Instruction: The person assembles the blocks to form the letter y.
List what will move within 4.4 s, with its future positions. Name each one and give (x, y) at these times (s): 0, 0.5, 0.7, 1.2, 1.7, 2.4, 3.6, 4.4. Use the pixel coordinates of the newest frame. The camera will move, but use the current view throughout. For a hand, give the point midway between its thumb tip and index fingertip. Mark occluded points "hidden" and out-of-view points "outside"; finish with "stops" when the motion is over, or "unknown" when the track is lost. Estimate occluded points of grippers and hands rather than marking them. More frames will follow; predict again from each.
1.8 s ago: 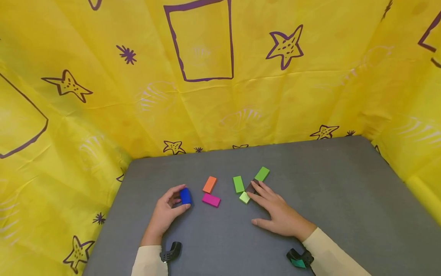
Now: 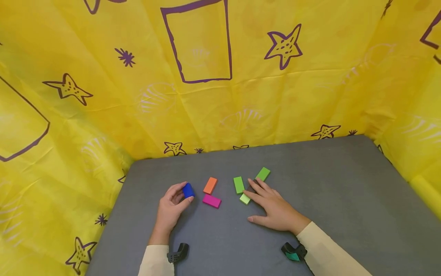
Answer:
blue block: (188, 191) (195, 187) (198, 185) (207, 180) (217, 173) (228, 166) (234, 168) (236, 169)
left hand: (187, 191) (193, 187) (198, 186) (207, 181) (217, 173) (228, 166) (231, 164) (233, 166)

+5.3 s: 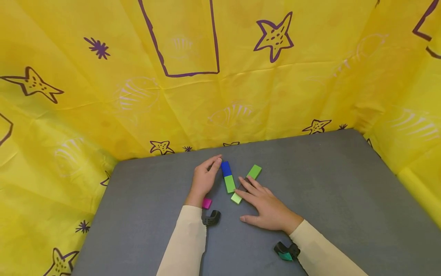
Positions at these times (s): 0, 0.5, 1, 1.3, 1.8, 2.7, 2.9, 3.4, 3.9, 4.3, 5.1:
magenta block: (207, 203) (207, 203) (207, 203) (207, 203) (207, 203) (200, 207) (200, 207) (200, 206) (200, 206) (203, 204) (221, 213)
left hand: (218, 158) (196, 152) (183, 158) (176, 164) (174, 185) (198, 206) (199, 207) (198, 207) (198, 207) (202, 206) (221, 214)

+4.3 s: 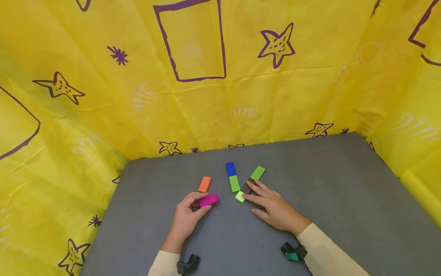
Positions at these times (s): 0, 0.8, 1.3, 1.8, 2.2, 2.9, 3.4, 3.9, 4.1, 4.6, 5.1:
magenta block: (209, 200) (226, 208) (231, 211) stops
left hand: (207, 203) (226, 211) (232, 213) (227, 213) stops

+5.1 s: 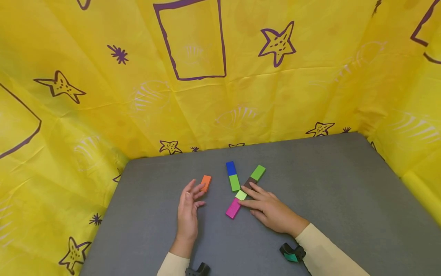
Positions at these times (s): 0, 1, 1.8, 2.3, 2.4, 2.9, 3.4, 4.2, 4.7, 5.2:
orange block: (206, 182) (206, 182) (205, 184) (205, 183) (205, 183) (203, 183) (201, 184) (205, 192) (208, 209) (217, 221)
left hand: (188, 188) (195, 179) (200, 183) (201, 184) (201, 184) (200, 184) (200, 184) (203, 192) (208, 210) (218, 221)

